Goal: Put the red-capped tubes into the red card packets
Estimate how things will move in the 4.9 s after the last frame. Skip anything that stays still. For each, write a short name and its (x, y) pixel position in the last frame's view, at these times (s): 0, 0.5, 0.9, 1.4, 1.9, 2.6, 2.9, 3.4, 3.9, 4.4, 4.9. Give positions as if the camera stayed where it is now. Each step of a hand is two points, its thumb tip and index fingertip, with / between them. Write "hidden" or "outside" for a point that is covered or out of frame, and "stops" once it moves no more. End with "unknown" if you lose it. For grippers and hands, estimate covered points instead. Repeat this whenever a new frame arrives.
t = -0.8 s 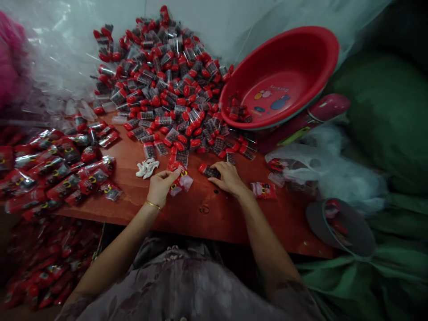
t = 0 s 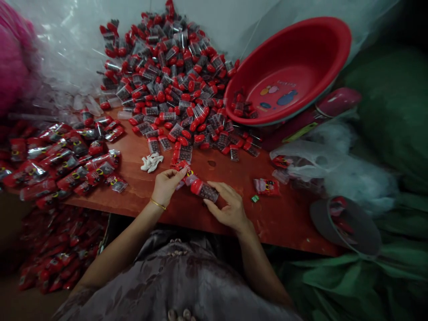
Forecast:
red card packet: (187, 175) (188, 173) (186, 177) (182, 176) (169, 174) hidden hidden hidden hidden hidden hidden
red-capped tube: (204, 190) (202, 188) (202, 187) (193, 186) hidden hidden hidden hidden hidden hidden hidden
red card packet: hidden hidden hidden hidden (184, 174) (184, 174) (180, 175) (183, 177) (185, 177) (187, 177) (192, 183)
red-capped tube: hidden hidden hidden hidden hidden hidden hidden (208, 178) (202, 184) (204, 191) (208, 204)
left hand: (189, 169)/(182, 177) (195, 176)/(193, 180) (196, 181)/(194, 182) (194, 178)/(192, 177) (186, 180)/(186, 181) (178, 181)/(171, 168) (174, 178)/(172, 177) (183, 178)/(182, 178) (179, 173)/(175, 176) (183, 174)/(179, 176) (191, 181)/(191, 183)
right hand: (207, 198)/(205, 183) (203, 196)/(202, 180) (199, 193)/(200, 179) (189, 192)/(191, 175) (177, 184)/(184, 185) (198, 180)/(201, 173) (179, 183)/(183, 176) (190, 177)/(189, 188) (211, 188)/(203, 170) (206, 196)/(205, 185) (216, 199)/(208, 204)

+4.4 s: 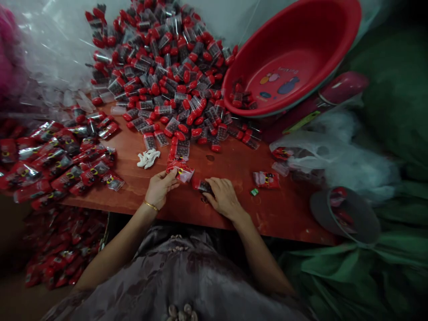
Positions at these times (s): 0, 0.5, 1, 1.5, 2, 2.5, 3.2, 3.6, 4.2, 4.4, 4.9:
red card packet: (183, 173) (189, 180) (184, 180) (187, 184) (186, 177) (190, 174) (181, 171) (135, 157) (131, 151) stops
red-capped tube: (203, 186) (206, 200) (199, 202) (201, 199) (197, 189) (199, 187) (189, 180) hidden hidden hidden hidden
left hand: (179, 170)/(177, 172) (188, 178)/(188, 180) (186, 177)/(187, 180) (188, 179)/(190, 181) (197, 188)/(193, 187) (194, 184)/(189, 182) (190, 179)/(190, 182) (143, 157)/(149, 160) (183, 180)/(185, 171) (178, 180)/(182, 172) (179, 172)/(181, 165)
right hand: (204, 192)/(204, 180) (214, 195)/(206, 200) (206, 196)/(199, 202) (207, 192)/(201, 201) (205, 186)/(198, 191) (207, 186)/(200, 187) (192, 184)/(193, 184) (180, 155)/(183, 147) (201, 172)/(200, 165) (186, 176)/(182, 168) (185, 177)/(182, 170)

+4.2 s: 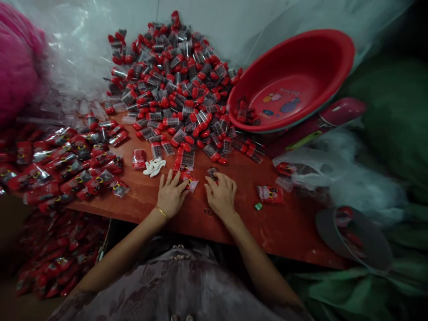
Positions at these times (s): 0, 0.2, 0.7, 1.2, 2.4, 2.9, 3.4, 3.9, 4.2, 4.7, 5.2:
red card packet: (189, 182) (189, 182) (184, 181) (189, 184) (200, 191) (194, 180) (201, 173) (198, 172) (200, 174) (196, 176) (190, 180)
red-capped tube: (213, 173) (216, 176) (216, 176) (216, 176) (215, 205) (205, 195) (208, 190) (205, 187) (207, 190) (208, 191) (202, 191)
left hand: (187, 190)/(190, 181) (182, 190)/(187, 182) (185, 182)/(186, 175) (191, 182)/(191, 182) (197, 184)/(195, 186) (199, 186)/(192, 184) (200, 186)/(194, 189) (202, 184)/(202, 190) (194, 175)/(195, 189) (201, 185)/(201, 187) (200, 181)/(199, 183)
right hand: (206, 183)/(204, 176) (191, 186)/(187, 178) (190, 188)/(187, 180) (194, 185)/(190, 192) (211, 206)/(210, 204) (201, 196)/(201, 194) (205, 192)/(203, 192) (204, 190)/(201, 189) (205, 192)/(203, 191) (205, 190)/(203, 189) (196, 190)/(194, 187)

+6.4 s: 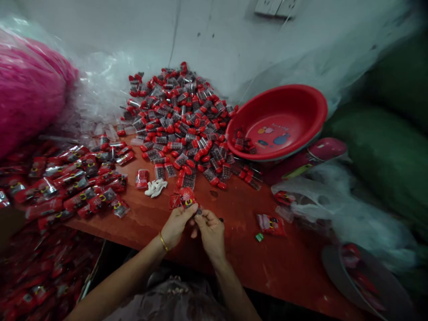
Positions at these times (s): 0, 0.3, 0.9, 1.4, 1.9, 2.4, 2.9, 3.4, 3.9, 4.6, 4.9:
bunch of red-capped tubes: hidden (191, 162) (193, 160) (212, 182) (223, 193) stops
left hand: (200, 207)/(202, 217) (195, 212)/(197, 220) (118, 187)/(134, 184) (186, 216)/(193, 209) (179, 215)/(181, 207) (177, 215)/(178, 210) (178, 213)/(176, 204) (179, 212)/(177, 203) (177, 210)/(177, 207) (168, 208)/(166, 194) (173, 207)/(170, 198)
right hand: (195, 213)/(194, 218) (189, 215)/(196, 219) (177, 152)/(182, 138) (200, 169)/(201, 161) (188, 192)/(187, 182) (192, 198)/(190, 190) (179, 187)/(181, 189) (318, 220)/(316, 219) (312, 218)/(314, 219) (179, 213)/(174, 207) (180, 211)/(175, 206)

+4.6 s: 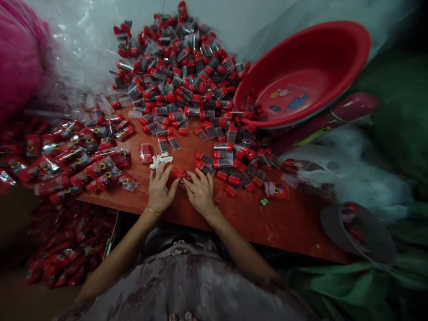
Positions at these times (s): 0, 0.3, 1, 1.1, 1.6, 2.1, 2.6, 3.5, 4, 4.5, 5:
red card packet: (178, 176) (180, 175) (187, 181) (187, 180) (181, 178) (180, 177) (185, 179) (182, 175) (186, 175) (183, 177) (156, 183)
red-capped tube: hidden hidden (206, 167) (206, 167) (206, 167) (203, 168) (204, 195) (198, 188) (198, 189) (194, 186) hidden
left hand: (176, 180)/(172, 167) (181, 178)/(177, 171) (184, 182)/(186, 180) (188, 181)/(188, 179) (187, 177)/(183, 182) (178, 171)/(174, 175) (183, 174)/(179, 181) (191, 179)/(192, 184) (200, 179)/(200, 180) (196, 178)/(201, 184) (168, 184)/(173, 186)
right hand: (187, 184)/(182, 179) (189, 182)/(183, 177) (191, 181)/(188, 188) (191, 181)/(189, 190) (187, 179)/(185, 189) (208, 174)/(207, 164) (206, 197)/(202, 198) (195, 191)/(193, 194) (192, 191)/(191, 191) (191, 188)/(192, 193) (170, 191)/(178, 190)

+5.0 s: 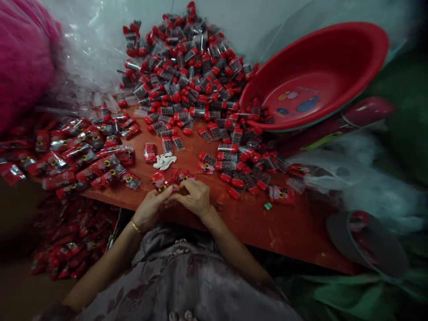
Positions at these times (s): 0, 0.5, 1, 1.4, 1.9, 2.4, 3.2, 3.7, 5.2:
red card packet: (160, 182) (118, 179) stops
red card packet: (182, 177) (182, 177) (190, 174) (197, 174) (185, 172) (187, 176) (182, 177) (183, 171) (195, 164)
red-capped tube: (207, 159) (207, 159) (207, 159) (207, 159) (207, 154) (209, 190) (197, 190) (196, 183) (204, 182)
left hand: (171, 183)/(176, 185) (153, 166)/(161, 167) (195, 171)/(197, 175) (198, 171)/(197, 176) (188, 162)/(183, 168) (192, 169)/(190, 175) (198, 180)/(193, 183) (199, 177)/(200, 181) (201, 172)/(205, 181)
right hand: (173, 190)/(181, 190) (198, 174)/(197, 173) (202, 178)/(202, 169) (203, 171)/(198, 177) (210, 159)/(209, 152) (219, 190)/(210, 189) (205, 188)/(198, 187) (200, 186)/(200, 186) (205, 190)/(201, 192)

